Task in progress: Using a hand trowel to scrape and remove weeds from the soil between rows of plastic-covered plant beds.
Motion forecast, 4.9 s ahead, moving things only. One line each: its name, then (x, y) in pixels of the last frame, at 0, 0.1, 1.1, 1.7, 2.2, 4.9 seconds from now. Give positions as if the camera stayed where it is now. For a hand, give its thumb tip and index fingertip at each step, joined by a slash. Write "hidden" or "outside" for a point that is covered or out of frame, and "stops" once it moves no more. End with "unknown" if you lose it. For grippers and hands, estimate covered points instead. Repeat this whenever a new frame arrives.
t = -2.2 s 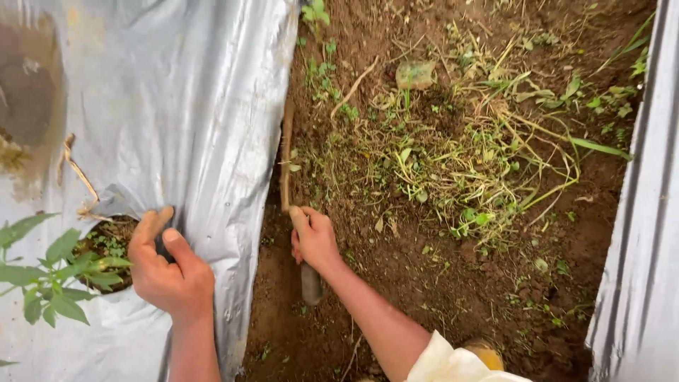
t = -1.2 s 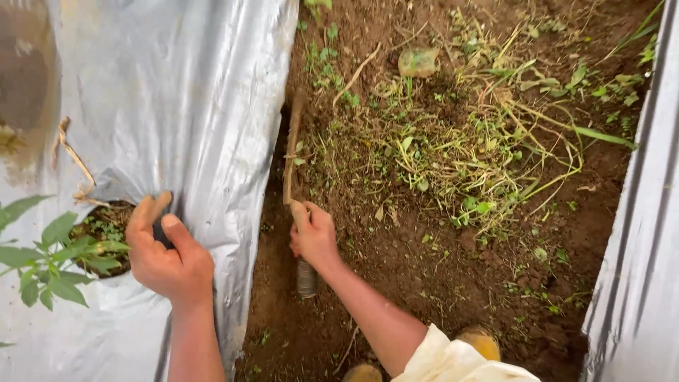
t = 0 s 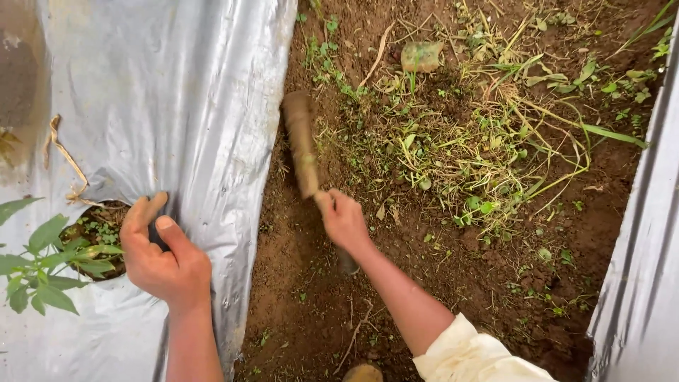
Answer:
hand trowel with wide flat blade: (309, 183) (325, 170) (312, 119) (310, 73) (321, 81) (452, 207)
pile of loose green weeds: (470, 146) (470, 146) (470, 146) (470, 146) (470, 146) (476, 132)
right hand: (324, 193)/(322, 209) (328, 184)/(324, 200) (318, 135)/(325, 155) (319, 85)/(320, 110) (324, 90)/(328, 111) (465, 211)/(489, 224)

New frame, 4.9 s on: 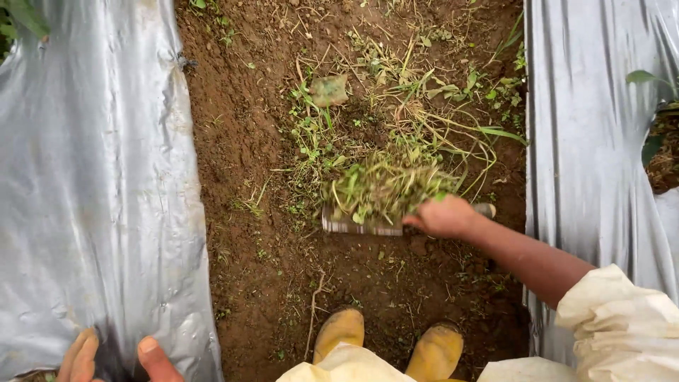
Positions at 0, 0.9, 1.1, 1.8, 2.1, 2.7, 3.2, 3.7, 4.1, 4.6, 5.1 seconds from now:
hand trowel with wide flat blade: (395, 221) (383, 169) (376, 247) (367, 138) (368, 200) (521, 167) (515, 176) (507, 135) (474, 154) (457, 191) (443, 173)
pile of loose green weeds: (398, 170) (414, 139) (406, 155) (399, 105) (386, 122) (386, 122) (386, 122) (386, 122) (386, 122) (387, 124) (368, 131)
right hand: (407, 223)/(429, 227) (396, 174)/(408, 188) (386, 239)/(402, 240) (379, 155)/(384, 172) (380, 206)/(392, 211) (507, 204)/(519, 205) (480, 204)/(488, 201) (479, 162)/(489, 158) (460, 189)/(464, 184) (441, 220)/(444, 218) (432, 202)/(433, 201)

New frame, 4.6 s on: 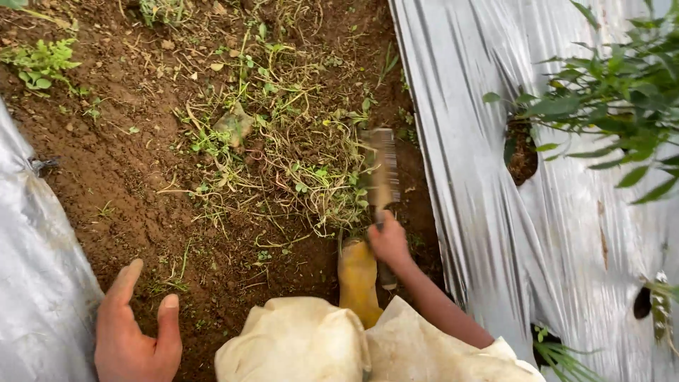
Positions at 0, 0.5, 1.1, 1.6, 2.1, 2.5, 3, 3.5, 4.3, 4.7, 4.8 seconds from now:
hand trowel with wide flat blade: (382, 202) (366, 186) (341, 193) (310, 158) (296, 54) (325, 206) (318, 184) (306, 218) (320, 202) (309, 209) (315, 228)
pile of loose green weeds: (306, 161) (289, 169) (290, 146) (263, 121) (244, 109) (215, 111) (216, 133) (210, 110) (214, 115) (207, 116) (208, 110)
left hand: (170, 297)/(133, 264) (251, 229)/(205, 212) (289, 175)/(269, 180) (255, 146)/(243, 147) (183, 86)/(151, 94) (125, 176)/(73, 131) (81, 215)/(38, 187) (67, 223)/(29, 191) (65, 224)/(28, 192) stops
right hand: (374, 230)/(376, 228) (363, 215)/(364, 214) (342, 221)/(346, 205) (315, 194)/(315, 174) (302, 101)/(301, 94) (337, 209)/(340, 204) (324, 178)/(342, 169) (319, 203)/(332, 207) (326, 197)/(345, 196) (318, 204)/(335, 204) (320, 213)/(334, 210)

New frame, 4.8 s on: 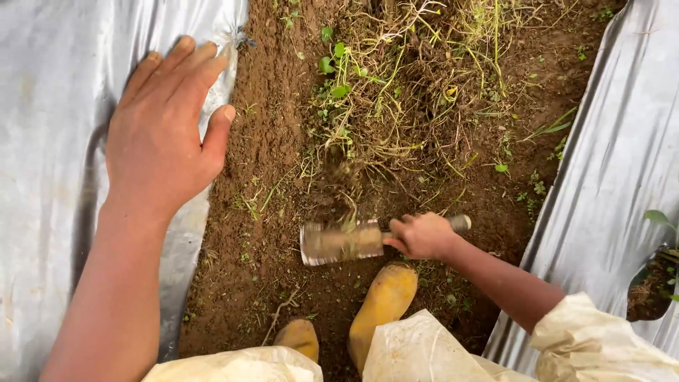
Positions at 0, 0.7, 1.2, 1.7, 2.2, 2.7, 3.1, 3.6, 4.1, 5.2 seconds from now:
hand trowel with wide flat blade: (378, 238) (406, 125) (438, 66) (416, 169) (482, 174) (449, 110) (406, 220) (401, 151) (404, 140) (466, 123)
pile of loose green weeds: (403, 80) (417, 45) (430, 1) (439, 7) (439, 7) outside outside outside outside outside
left hand: (222, 110)/(219, 62) (223, 115)/(218, 69) (220, 112)/(217, 73) (217, 107)/(214, 78) (197, 127)/(189, 86) (219, 122)/(211, 82) (223, 129)/(221, 92) (226, 130)/(223, 91) (229, 131)/(225, 92) (229, 123)/(226, 93)
right hand: (391, 227)/(404, 232) (414, 127)/(433, 143) (449, 82)/(466, 102) (426, 175)/(439, 185) (455, 197)/(462, 195) (427, 144)/(430, 145) (419, 233)/(421, 240) (417, 154)/(424, 176) (419, 141)/(425, 160) (443, 151)/(448, 148)

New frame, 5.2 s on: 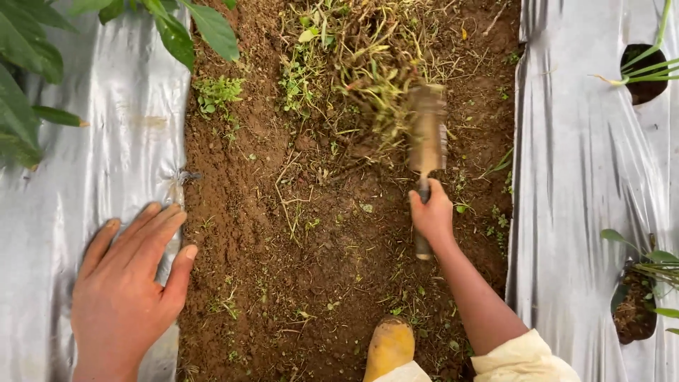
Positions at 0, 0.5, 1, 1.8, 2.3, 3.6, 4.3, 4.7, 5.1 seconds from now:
hand trowel with wide flat blade: (425, 168) (418, 146) (414, 184) (432, 123) (414, 128) (466, 117) (419, 73) (414, 84) (413, 91)
pile of loose green weeds: (373, 72) (367, 66) (372, 63) (369, 58) (362, 73) (365, 36) stops
left hand: (188, 244)/(182, 218) (186, 244)/(181, 219) (185, 235)/(182, 217) (176, 237)/(171, 228) (188, 229)/(173, 219) (205, 202)/(196, 141) (492, 219)/(484, 172) (490, 185)/(457, 141) (459, 164)/(424, 123)
right hand: (411, 197)/(415, 192) (412, 172)/(417, 170) (407, 208)/(408, 206) (422, 145)/(426, 138) (414, 155)/(415, 147) (476, 133)/(470, 119) (418, 93)/(420, 80) (408, 111)/(411, 84) (401, 121)/(403, 93)

